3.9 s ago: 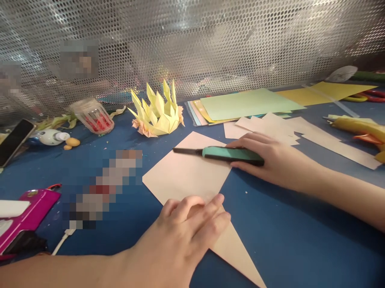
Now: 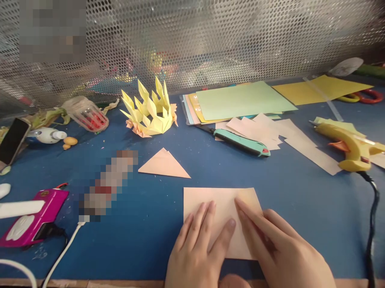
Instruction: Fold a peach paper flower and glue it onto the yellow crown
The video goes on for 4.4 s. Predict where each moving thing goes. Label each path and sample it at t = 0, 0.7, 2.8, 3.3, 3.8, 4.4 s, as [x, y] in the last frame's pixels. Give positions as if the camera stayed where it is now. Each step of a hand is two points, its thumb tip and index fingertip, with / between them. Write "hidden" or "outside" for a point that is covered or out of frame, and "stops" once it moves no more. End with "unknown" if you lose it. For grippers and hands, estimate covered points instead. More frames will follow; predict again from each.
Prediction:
left hand: [229, 253]/[235, 219] [230, 241]/[224, 198] unknown
right hand: [247, 222]/[236, 203] [247, 220]/[236, 204] [221, 235]/[213, 195] [208, 237]/[216, 193] [212, 239]/[217, 195] [255, 245]/[229, 217]

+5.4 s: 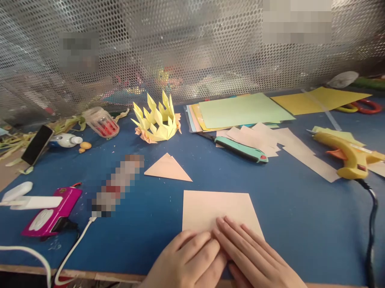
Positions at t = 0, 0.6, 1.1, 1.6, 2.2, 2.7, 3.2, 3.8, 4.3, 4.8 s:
teal and black utility knife: [238, 149] [238, 149] [238, 149] [238, 149] [238, 149] [246, 154] [334, 178] [312, 178] [273, 195] [266, 196]
peach paper sheet folded into a square: [221, 222] [221, 222] [219, 224] [215, 222] [207, 235] hidden hidden [205, 190] [199, 184] [198, 184]
left hand: [218, 261]/[227, 252] [189, 280]/[192, 254] [172, 266]/[177, 245] [195, 246]/[188, 208] [154, 257]/[167, 280] unknown

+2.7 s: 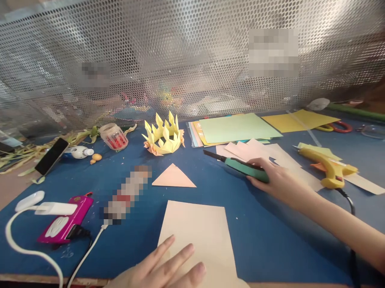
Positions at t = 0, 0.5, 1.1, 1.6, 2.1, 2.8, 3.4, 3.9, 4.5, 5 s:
teal and black utility knife: [242, 166] [311, 186] [296, 187] [267, 203] [260, 204] [254, 196] [255, 197] [250, 197] [247, 199] [246, 200]
peach paper sheet folded into a square: hidden hidden [210, 195] [203, 192] [202, 193] [201, 196] stops
right hand: [251, 174]/[249, 165] [305, 197]/[303, 180] [314, 192]/[296, 182] [277, 197]/[257, 193] [264, 205]/[251, 195] [255, 203]/[246, 188] [260, 203]/[249, 188] [255, 205]/[245, 189] [253, 206]/[244, 189] [252, 207]/[242, 190]

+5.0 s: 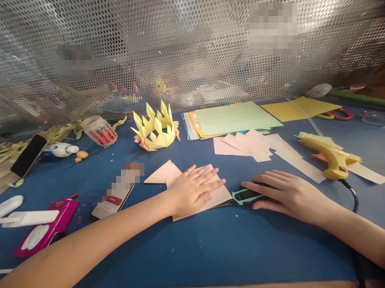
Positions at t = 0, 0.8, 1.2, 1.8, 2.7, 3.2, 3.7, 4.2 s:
teal and black utility knife: [247, 196] [237, 201] [233, 203] [235, 196] [232, 187] [228, 195] stops
right hand: [253, 204]/[242, 186] [244, 207]/[235, 187] [238, 208]/[230, 190] [241, 202]/[230, 184] [237, 190]/[223, 176] [230, 203]/[226, 186] [231, 203]/[226, 187] [233, 204]/[226, 186]

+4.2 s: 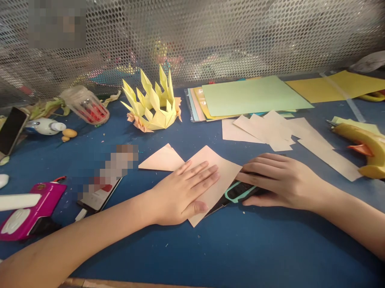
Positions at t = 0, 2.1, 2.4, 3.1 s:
teal and black utility knife: [239, 191] [259, 155] stops
light green paper sheet: [255, 96] [255, 96] [255, 96] [242, 84]

